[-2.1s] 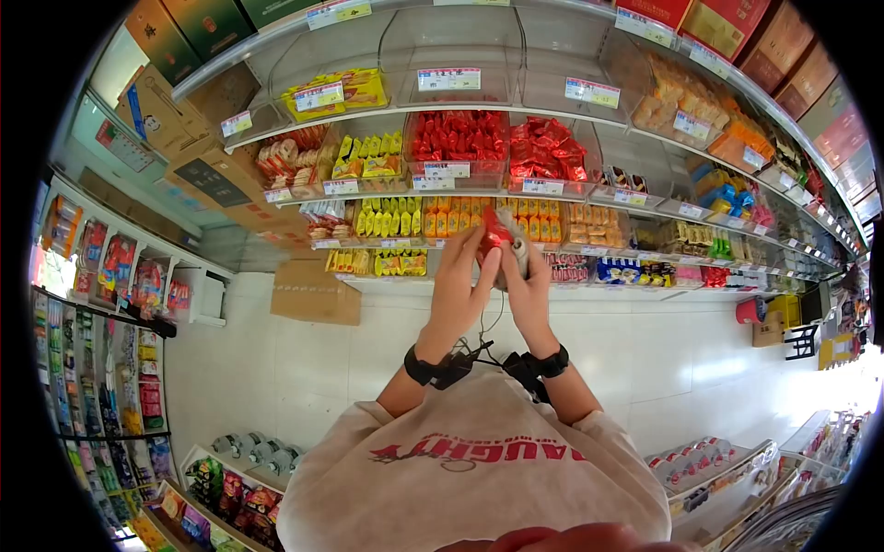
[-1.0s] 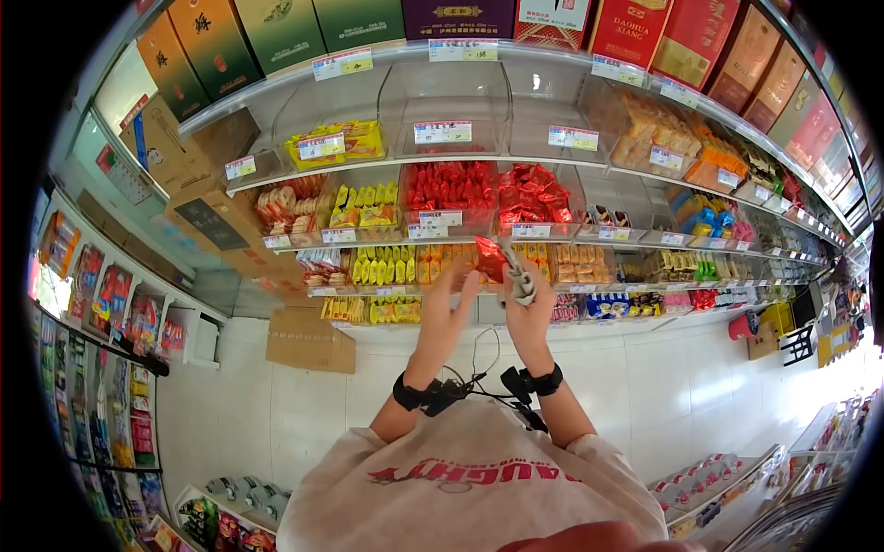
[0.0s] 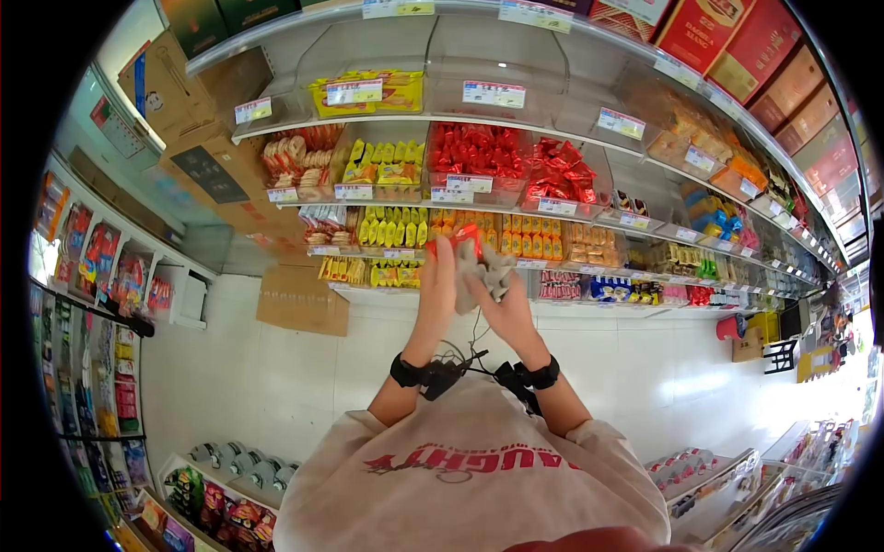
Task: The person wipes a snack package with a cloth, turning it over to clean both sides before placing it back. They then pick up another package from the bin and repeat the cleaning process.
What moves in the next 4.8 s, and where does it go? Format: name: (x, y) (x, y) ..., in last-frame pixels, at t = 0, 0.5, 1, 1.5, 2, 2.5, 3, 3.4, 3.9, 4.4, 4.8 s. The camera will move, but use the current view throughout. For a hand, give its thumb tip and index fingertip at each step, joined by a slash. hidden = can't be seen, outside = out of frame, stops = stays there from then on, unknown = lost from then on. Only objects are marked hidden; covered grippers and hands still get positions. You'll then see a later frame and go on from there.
grey cloth: (483, 276) (440, 283) (520, 277) (602, 300) (629, 301) (609, 244) (550, 230) (570, 222) (589, 183) (582, 161) (552, 154)
red snack package: (459, 244) (413, 260) (474, 252) (595, 264) (618, 266) (557, 212) (522, 218) (543, 211) (572, 198) hidden hidden
left hand: (451, 239)/(457, 239) (405, 255)/(418, 261) (465, 249)/(478, 247) (591, 255)/(593, 250) (619, 262)/(613, 254) (570, 227)/(559, 204) (526, 234)/(527, 219) (536, 221)/(536, 212) (568, 195)/(573, 188) (585, 152)/(582, 147) (530, 143)/(534, 145)
right hand: (469, 279)/(472, 256) (432, 290)/(431, 287) (516, 276)/(514, 262) (597, 286)/(589, 279) (630, 286)/(621, 284) (606, 237)/(602, 230) (529, 219)/(531, 231) (553, 213)/(550, 210) (584, 207)/(587, 181) (581, 169)/(587, 155) (570, 156)/(572, 149)

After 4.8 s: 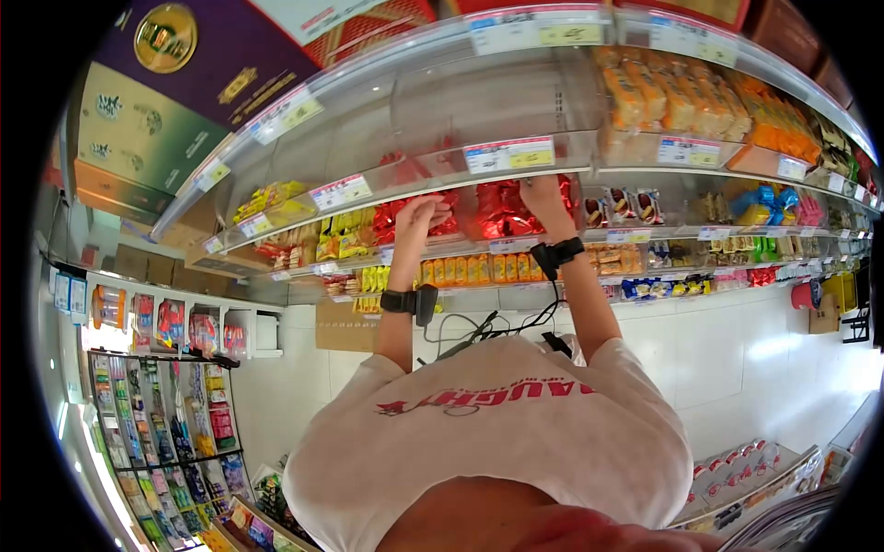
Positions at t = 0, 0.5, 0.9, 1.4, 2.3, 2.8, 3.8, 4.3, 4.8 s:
grey cloth: (479, 192) (419, 204) (421, 214) (451, 213) (500, 328) (551, 337) (507, 318) (486, 343) (511, 331)
red snack package: hidden hidden hidden hidden hidden (518, 346) (479, 331) (450, 327) (476, 336)
left hand: (431, 202)/(442, 198) (412, 193)/(414, 180) (411, 189)/(415, 180) (409, 210)/(403, 185) (491, 284)/(514, 274) (529, 326)/(546, 318) (470, 342)/(464, 323) (444, 340)/(435, 323) (479, 355)/(477, 334)
right hand: (518, 176)/(519, 164) (415, 204)/(412, 186) (422, 233)/(412, 210) (459, 231)/(462, 212) (509, 354)/(498, 337) (558, 337)/(555, 322) (516, 319)/(505, 307) (477, 355)/(478, 338) (533, 332)/(512, 318)

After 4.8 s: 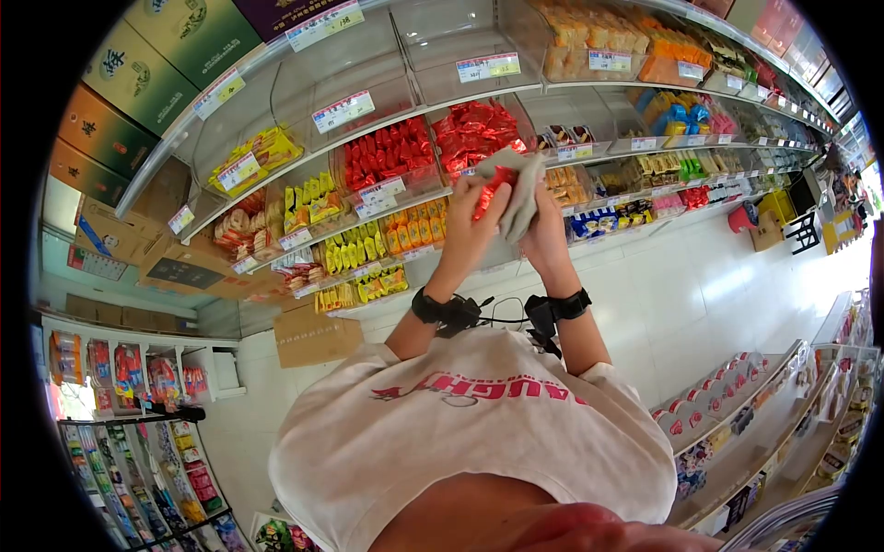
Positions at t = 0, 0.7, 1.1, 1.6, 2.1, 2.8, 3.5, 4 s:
grey cloth: (518, 189) (511, 193) (484, 182) (453, 210) (428, 243) (519, 192) (549, 179) (486, 183)
red snack package: (493, 192) (493, 174) (462, 179) (429, 197) (399, 219) (472, 209) (533, 195) (471, 179)
left hand: (506, 190)/(497, 180) (481, 192)/(469, 179) (465, 185)/(471, 180) (425, 205)/(433, 198) (378, 220)/(394, 210) (467, 204)/(460, 191) (550, 200)/(536, 176) (465, 180)/(468, 179)
right hand: (537, 183)/(516, 178) (505, 197)/(504, 189) (478, 208)/(480, 177) (447, 202)/(450, 200) (424, 221)/(424, 218) (521, 186)/(511, 190) (557, 189)/(531, 191) (488, 175)/(474, 188)

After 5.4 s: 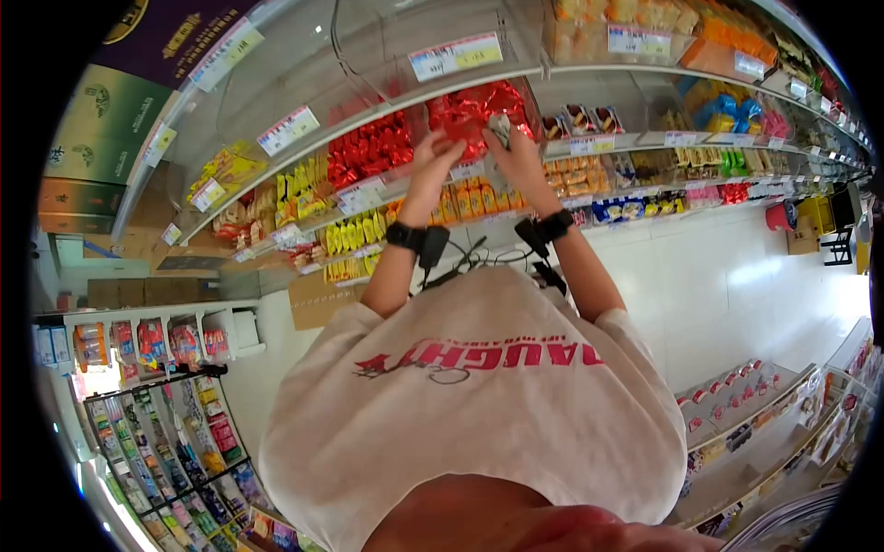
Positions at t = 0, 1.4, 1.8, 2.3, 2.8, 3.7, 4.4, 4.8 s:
grey cloth: (499, 130) (375, 164) (391, 167) (406, 159) (398, 182) (404, 200) (357, 202) (355, 231)
red snack package: hidden hidden hidden (351, 159) (382, 204) (364, 216) (333, 232) (326, 245)
left hand: (460, 141)/(449, 133) (374, 151)/(372, 150) (377, 153)/(372, 152) (334, 172)/(336, 166) (367, 204)/(371, 194) (355, 222)/(352, 200) (327, 237)/(321, 222) (312, 254)/(305, 237)
right hand: (488, 136)/(494, 133) (365, 155)/(369, 140) (376, 155)/(385, 149) (402, 143)/(401, 144) (389, 187)/(389, 181) (386, 186)/(390, 176) (348, 207)/(355, 191) (353, 233)/(359, 209)

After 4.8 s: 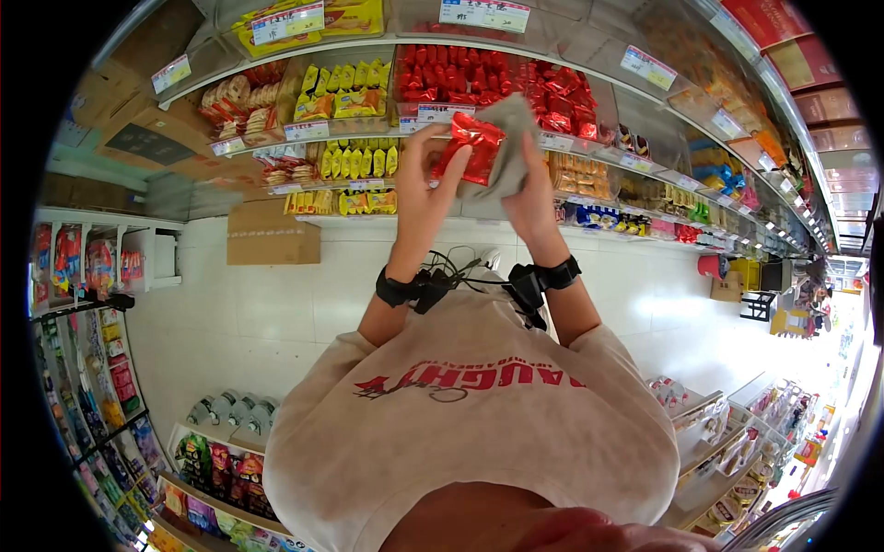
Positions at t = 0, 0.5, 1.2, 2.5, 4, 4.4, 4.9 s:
grey cloth: (506, 149) (570, 135) (616, 206) (635, 210) (653, 202) (650, 203) (662, 209)
red snack package: (471, 149) (534, 148) (614, 183) (614, 210) (632, 203) (630, 207) (633, 211)
left hand: (465, 151)/(453, 128) (528, 160)/(513, 131) (613, 177)/(600, 160) (624, 197)/(615, 194) (643, 196)/(633, 185) (634, 199)/(632, 187) (635, 206)/(630, 194)
right hand: (512, 150)/(517, 130) (556, 140)/(549, 142) (643, 181)/(624, 165) (627, 212)/(619, 206) (647, 204)/(641, 197) (643, 202)/(640, 196) (651, 204)/(649, 198)

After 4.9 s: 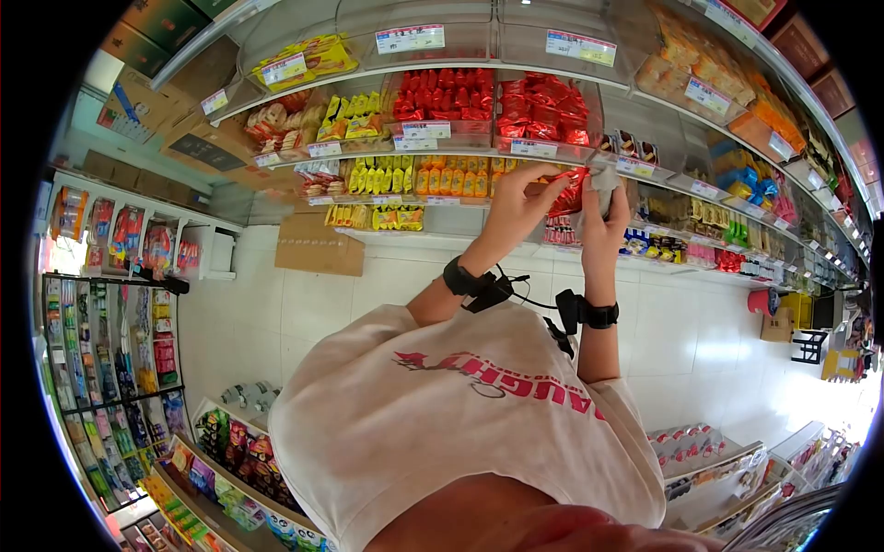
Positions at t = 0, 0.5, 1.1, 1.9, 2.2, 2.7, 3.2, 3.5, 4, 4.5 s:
grey cloth: (605, 188) (605, 192) (586, 206) (593, 193) (598, 236) (646, 248) (656, 240) (598, 188) (596, 205) (574, 181)
red snack package: (568, 192) (565, 198) (556, 202) (558, 185) (582, 196) (613, 224) (612, 227) (585, 224) (568, 178) (548, 173)
left hand: (566, 185)/(564, 175) (566, 186)/(564, 178) (560, 184)/(561, 172) (551, 176)/(557, 163) (577, 186)/(580, 175) (618, 215)/(617, 209) (608, 207)/(604, 224) (602, 201)/(589, 206) (565, 174)/(552, 166) (547, 182)/(547, 164)
right hand: (588, 182)/(589, 177) (584, 181)/(586, 174) (583, 181)/(579, 178) (580, 201)/(583, 181) (599, 210)/(592, 222) (657, 229)/(644, 229) (670, 224)/(663, 213) (599, 204)/(599, 206) (600, 182)/(592, 189) (584, 154)/(573, 154)

